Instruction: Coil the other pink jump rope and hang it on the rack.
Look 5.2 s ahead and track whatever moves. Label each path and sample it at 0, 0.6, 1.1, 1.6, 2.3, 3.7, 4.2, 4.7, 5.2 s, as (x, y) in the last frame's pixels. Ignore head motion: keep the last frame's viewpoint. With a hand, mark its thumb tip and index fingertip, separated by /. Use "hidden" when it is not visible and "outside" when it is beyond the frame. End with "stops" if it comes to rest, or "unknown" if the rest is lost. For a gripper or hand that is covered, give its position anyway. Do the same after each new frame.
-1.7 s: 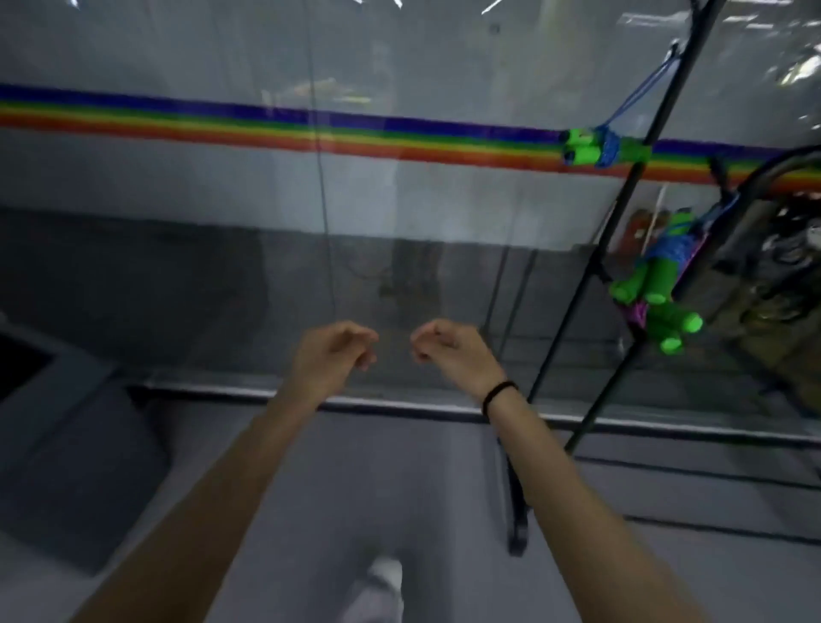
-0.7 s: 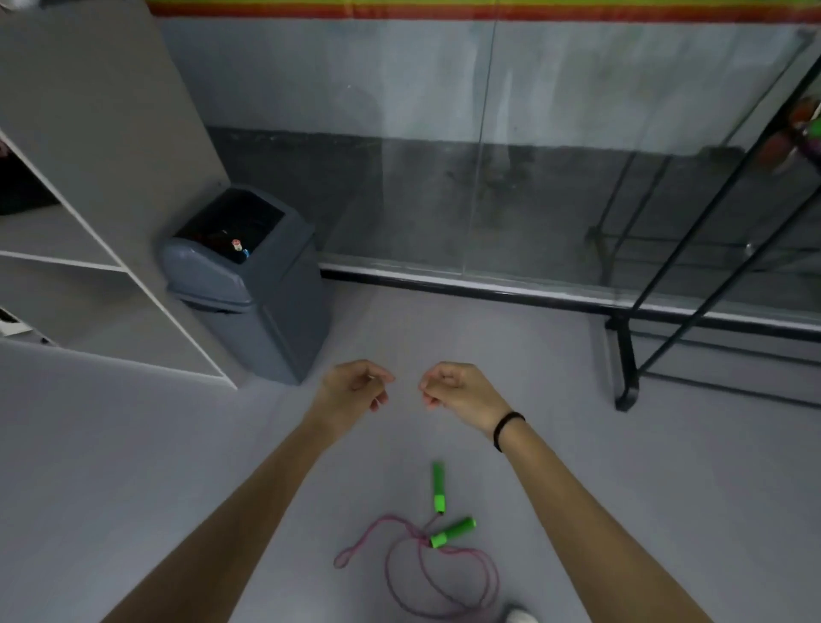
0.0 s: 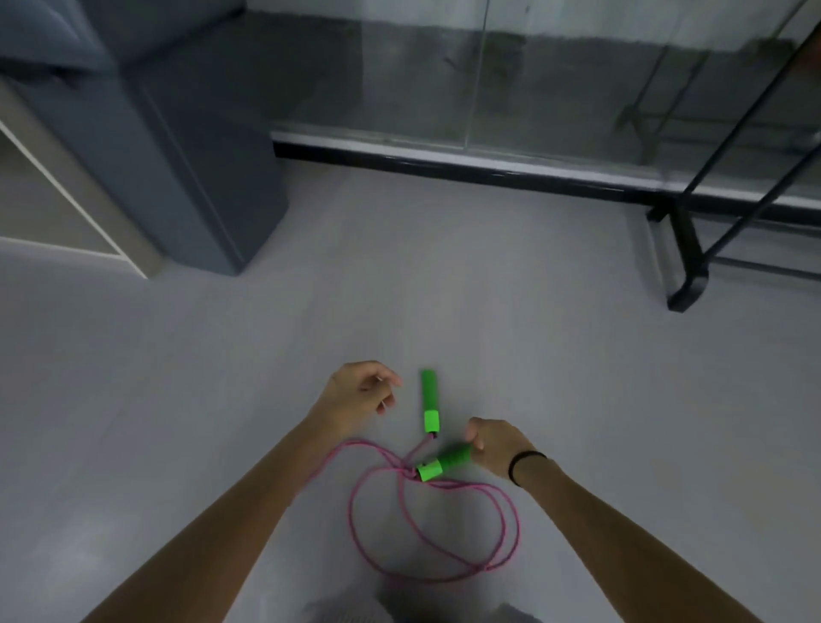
pink jump rope with green handles: (430, 470) (440, 448) (431, 437) (445, 373) hidden hidden hidden hidden hidden
left hand: (379, 386)/(397, 388) (378, 417)/(392, 418) (365, 397)/(378, 396) (444, 331)/(420, 335) unknown
right hand: (473, 448)/(468, 438) (454, 434)/(452, 438) (439, 425)/(436, 417) (415, 332)/(417, 334) unknown

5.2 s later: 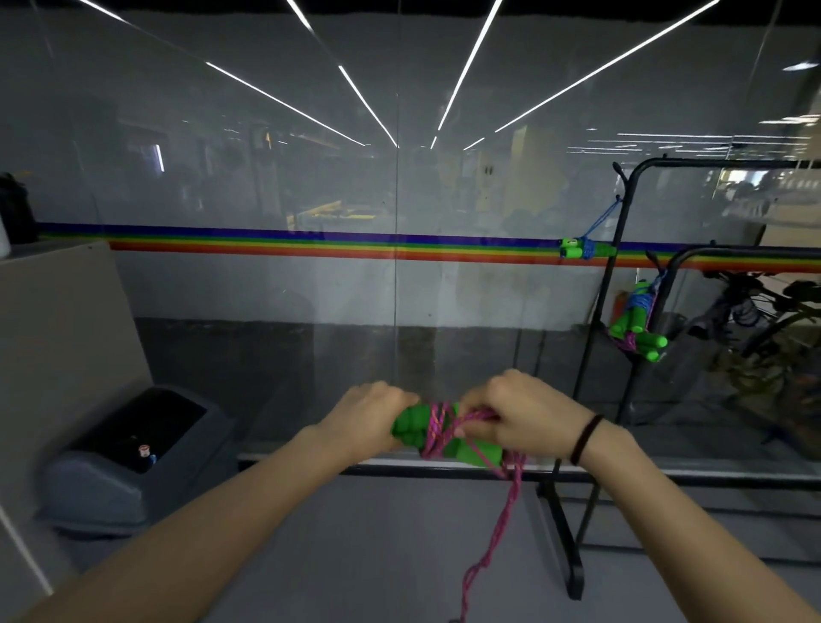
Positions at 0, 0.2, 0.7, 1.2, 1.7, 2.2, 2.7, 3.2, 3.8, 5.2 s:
pink jump rope with green handles: (443, 432) (453, 433) (420, 357) (450, 435) (420, 369) (462, 433) (408, 397) (455, 420) (412, 384) (400, 403)
left hand: (412, 434)/(412, 420) (420, 428)/(434, 411) (421, 398)/(408, 364) (421, 469)/(448, 432) (411, 407)/(404, 368) (440, 470)/(456, 429) (389, 429)/(382, 389) (445, 476)/(443, 427) (428, 414)/(424, 414) (422, 440)/(409, 430)
right hand: (449, 424)/(456, 420) (454, 404)/(469, 405) (442, 415)/(458, 436) (456, 399)/(464, 406) (436, 423)/(451, 428) (474, 409)/(470, 403) (417, 421)/(427, 410) (468, 395)/(462, 376) (443, 408)/(452, 413) (415, 424)/(431, 408)

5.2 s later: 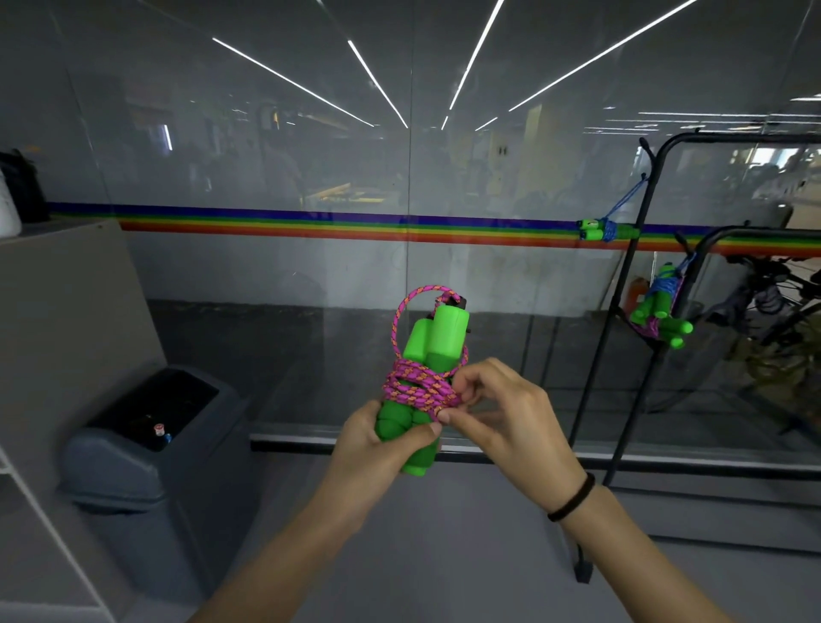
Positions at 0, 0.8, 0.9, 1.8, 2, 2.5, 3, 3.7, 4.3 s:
pink jump rope with green handles: (422, 387) (417, 397) (415, 395) (417, 393) (418, 396) (378, 426) (367, 421) (371, 427) (381, 400)
left hand: (446, 426)/(431, 416) (438, 428)/(441, 421) (446, 429)/(431, 421) (454, 420)/(439, 424) (438, 414)/(440, 426) (405, 444)/(402, 459) (398, 445)/(380, 458) (390, 475)/(391, 469) (380, 428)/(391, 437)
right hand: (439, 409)/(456, 393) (438, 389)/(455, 394) (437, 388)/(448, 390) (444, 396)/(445, 394) (441, 400)/(439, 387) (403, 432)/(394, 423) (397, 435)/(385, 428) (429, 413)/(423, 406) (437, 388)/(439, 390)

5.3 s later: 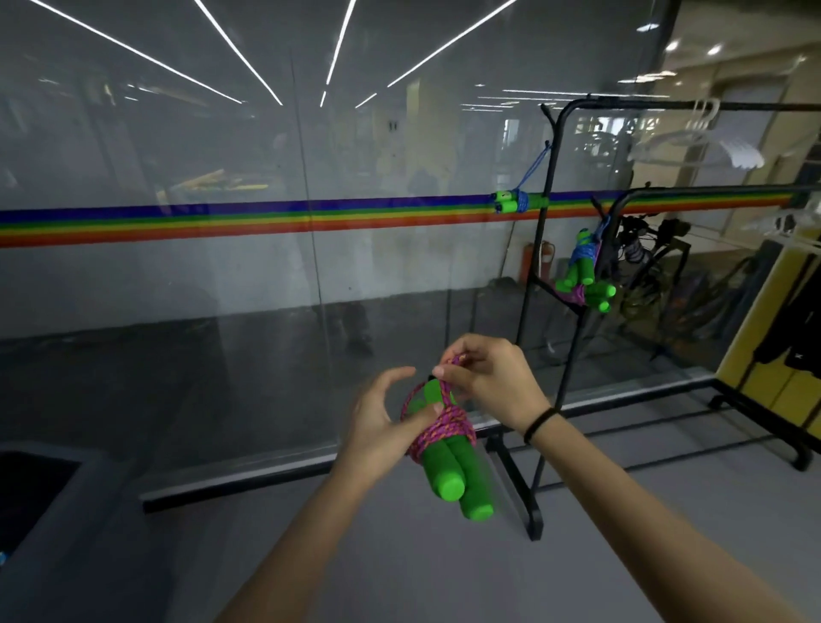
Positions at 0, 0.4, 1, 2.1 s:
pink jump rope with green handles: (443, 433) (473, 297) (492, 208) (543, 144)
left hand: (445, 407)/(421, 370) (476, 270)/(473, 277) (498, 192)/(496, 192) (543, 126)/(545, 129)
right hand: (430, 369)/(443, 368) (467, 260)/(474, 261) (506, 185)/(509, 183) (551, 108)/(557, 112)

